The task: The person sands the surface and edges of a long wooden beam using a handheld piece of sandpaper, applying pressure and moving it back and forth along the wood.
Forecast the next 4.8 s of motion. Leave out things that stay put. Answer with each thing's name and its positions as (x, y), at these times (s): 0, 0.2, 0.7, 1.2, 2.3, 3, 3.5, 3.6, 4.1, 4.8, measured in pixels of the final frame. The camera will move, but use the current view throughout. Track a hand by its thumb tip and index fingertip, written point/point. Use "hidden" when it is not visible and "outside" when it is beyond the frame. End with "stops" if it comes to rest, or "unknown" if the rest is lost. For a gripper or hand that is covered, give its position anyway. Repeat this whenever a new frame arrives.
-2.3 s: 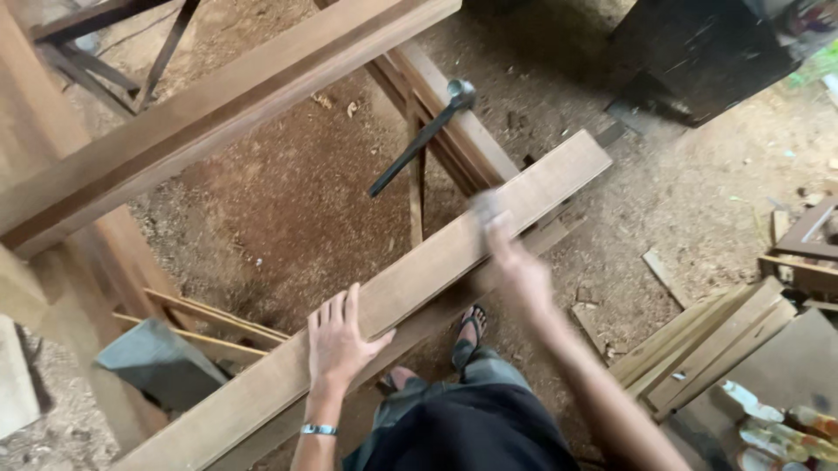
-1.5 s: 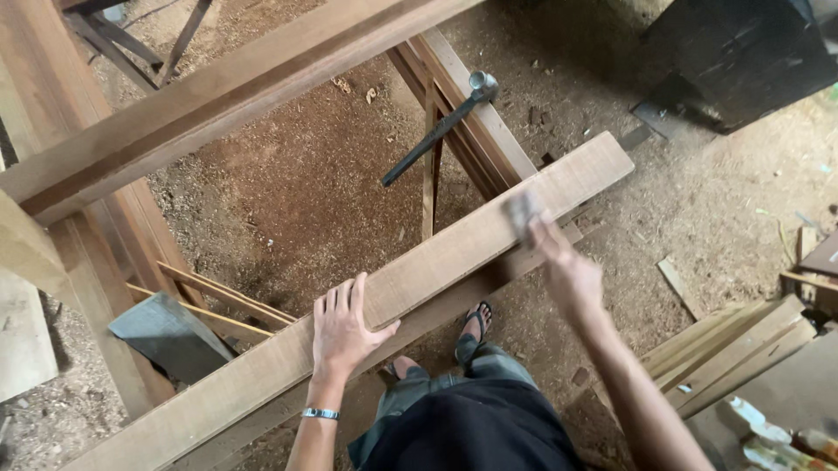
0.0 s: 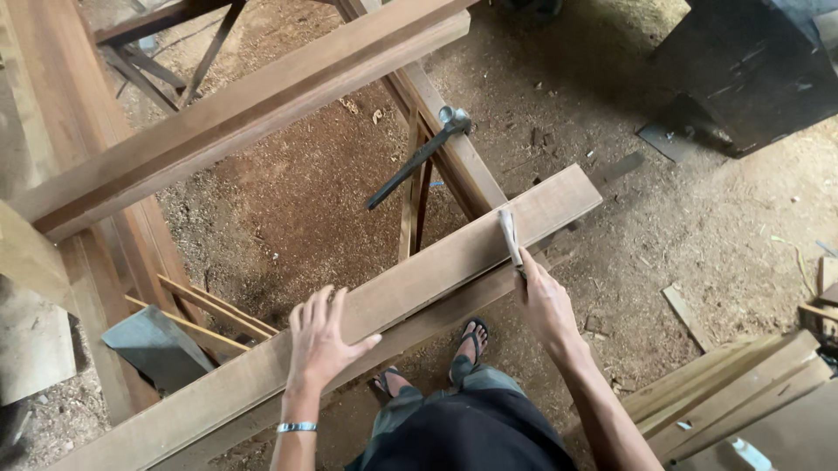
folded grey sandpaper: (509, 235) (513, 238) (512, 237) (474, 244) (454, 256) (515, 233) (486, 242) (468, 256) (467, 225) (496, 206)
left hand: (379, 338)/(339, 286) (413, 320)/(371, 265) (414, 316)/(374, 265) (410, 309)/(371, 256) (412, 305)/(373, 253) (411, 302)/(373, 251) (407, 309)/(372, 256) (408, 311)/(372, 257) stops
right hand: (517, 275)/(523, 245) (520, 272)/(525, 263) (515, 261)/(518, 269) (479, 268)/(492, 267) (482, 262)/(479, 280) (529, 260)/(538, 242) (505, 286)/(496, 253) (512, 290)/(491, 260) (495, 262)/(466, 232) (503, 247)/(506, 210)

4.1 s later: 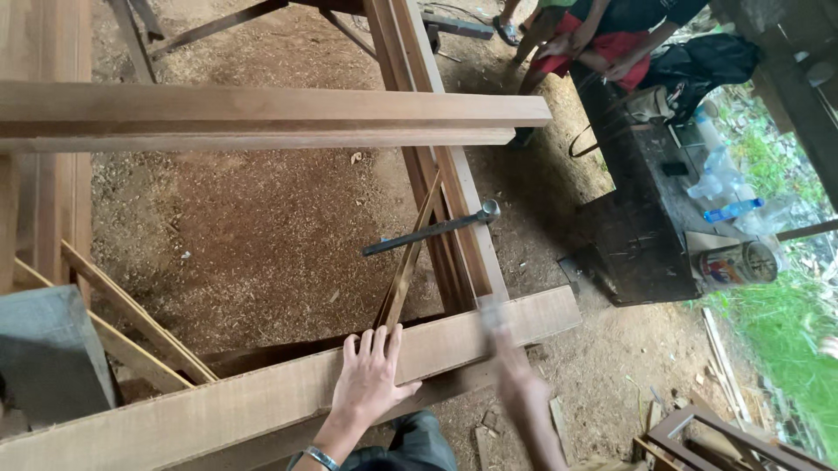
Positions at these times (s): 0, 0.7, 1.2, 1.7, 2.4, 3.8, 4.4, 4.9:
folded grey sandpaper: (492, 318) (510, 306) (502, 309) (498, 309) (505, 312) (498, 329) (548, 298) (511, 312)
left hand: (419, 388)/(393, 323) (421, 385)/(395, 321) (415, 320)/(414, 322) (394, 309)/(390, 314) (401, 375)/(374, 321) (407, 380)/(380, 321) (400, 362)/(373, 329) (435, 339)/(426, 324)
right hand: (507, 358)/(493, 324) (509, 344)/(516, 313) (498, 345)/(505, 320) (492, 345)/(499, 318) (520, 352)/(514, 323) (514, 361)/(510, 333) (544, 327)/(543, 298) (515, 356)/(513, 324)

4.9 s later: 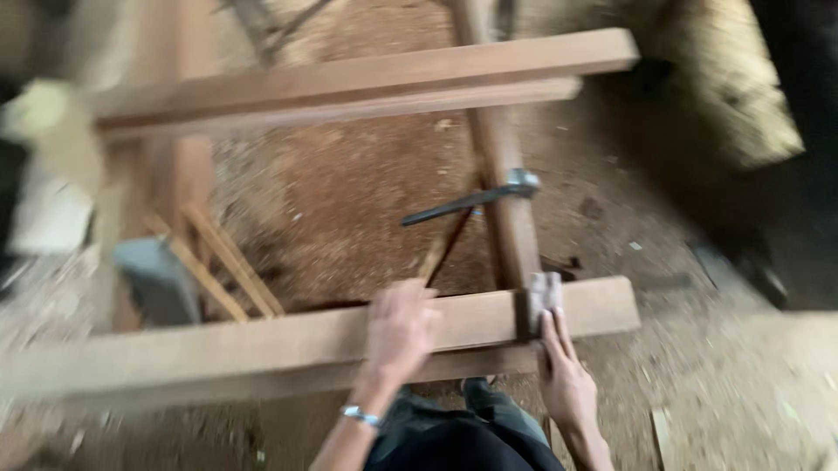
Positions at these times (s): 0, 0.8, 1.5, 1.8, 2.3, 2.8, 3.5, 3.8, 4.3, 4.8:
folded grey sandpaper: (545, 300) (481, 314) (482, 311) (476, 314) (475, 312) (382, 322) (392, 317) (368, 340) (350, 348) (359, 335)
left hand: (436, 315)/(430, 299) (501, 373)/(477, 330) (490, 377)/(486, 330) (480, 372)/(489, 325) (471, 373)/(485, 326) (398, 368)/(385, 335) (412, 376)/(402, 328) (397, 386)/(386, 337) (383, 388)/(362, 348) (398, 378)/(384, 332)
right hand: (540, 350)/(546, 314) (507, 387)/(501, 356) (506, 296)/(501, 277) (498, 293)/(499, 281) (507, 282)/(512, 275) (506, 277)/(511, 277) (470, 343)/(469, 278) (473, 349)/(476, 282) (508, 290)/(506, 268) (510, 285)/(505, 279)

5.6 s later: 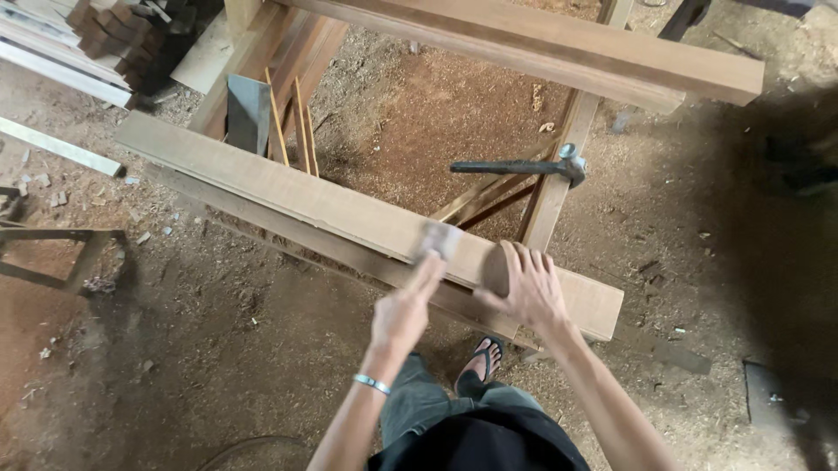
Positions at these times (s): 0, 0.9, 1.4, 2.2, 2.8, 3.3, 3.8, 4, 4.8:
folded grey sandpaper: (437, 245) (444, 249) (410, 235) (429, 253) (354, 235) (347, 232) (360, 215) (445, 244) (386, 224)
left hand: (413, 294)/(436, 254) (419, 302)/(446, 261) (400, 296)/(414, 249) (397, 299)/(419, 263) (363, 283)/(357, 247) (360, 287)/(361, 243) (372, 252)/(373, 235) (429, 274)/(434, 263) (380, 261)/(388, 258)

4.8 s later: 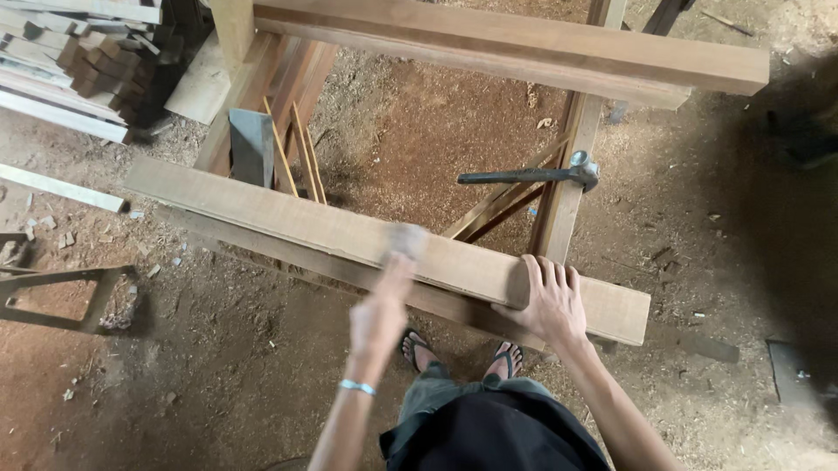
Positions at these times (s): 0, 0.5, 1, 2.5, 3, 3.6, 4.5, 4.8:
folded grey sandpaper: (406, 246) (437, 258) (459, 262) (423, 262) (374, 239) (380, 244) (392, 242) (462, 270)
left hand: (404, 284)/(411, 279) (418, 286)/(414, 274) (433, 299)/(464, 268) (408, 312)/(412, 262) (387, 283)/(387, 260) (394, 304)/(403, 258) (401, 300)/(402, 247) (440, 325)/(462, 277)

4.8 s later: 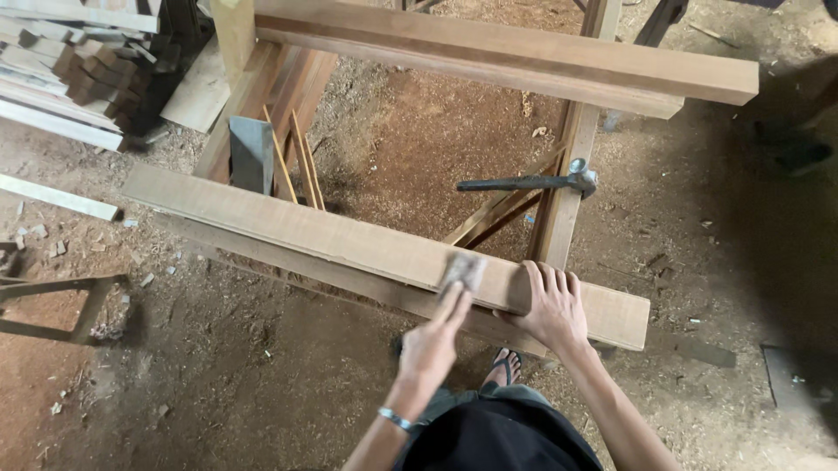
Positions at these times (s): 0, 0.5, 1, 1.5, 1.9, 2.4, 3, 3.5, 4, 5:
folded grey sandpaper: (462, 273) (486, 281) (427, 258) (341, 231) (345, 226) (373, 246) (392, 253) (410, 252) (323, 234) (249, 220)
left hand: (440, 329)/(463, 280) (459, 333)/(484, 292) (419, 316)/(431, 266) (356, 288)/(351, 241) (339, 285)/(351, 240) (352, 300)/(371, 259) (374, 314)/(396, 271) (400, 315)/(403, 261) (329, 295)/(329, 245) (263, 242)/(264, 228)
right hand: (495, 314)/(530, 258) (497, 315)/(531, 260) (482, 314)/(519, 257) (419, 292)/(446, 233) (408, 288)/(441, 231) (414, 295)/(442, 235) (422, 305)/(451, 243) (431, 301)/(454, 246) (423, 306)/(458, 247) (429, 305)/(461, 245)

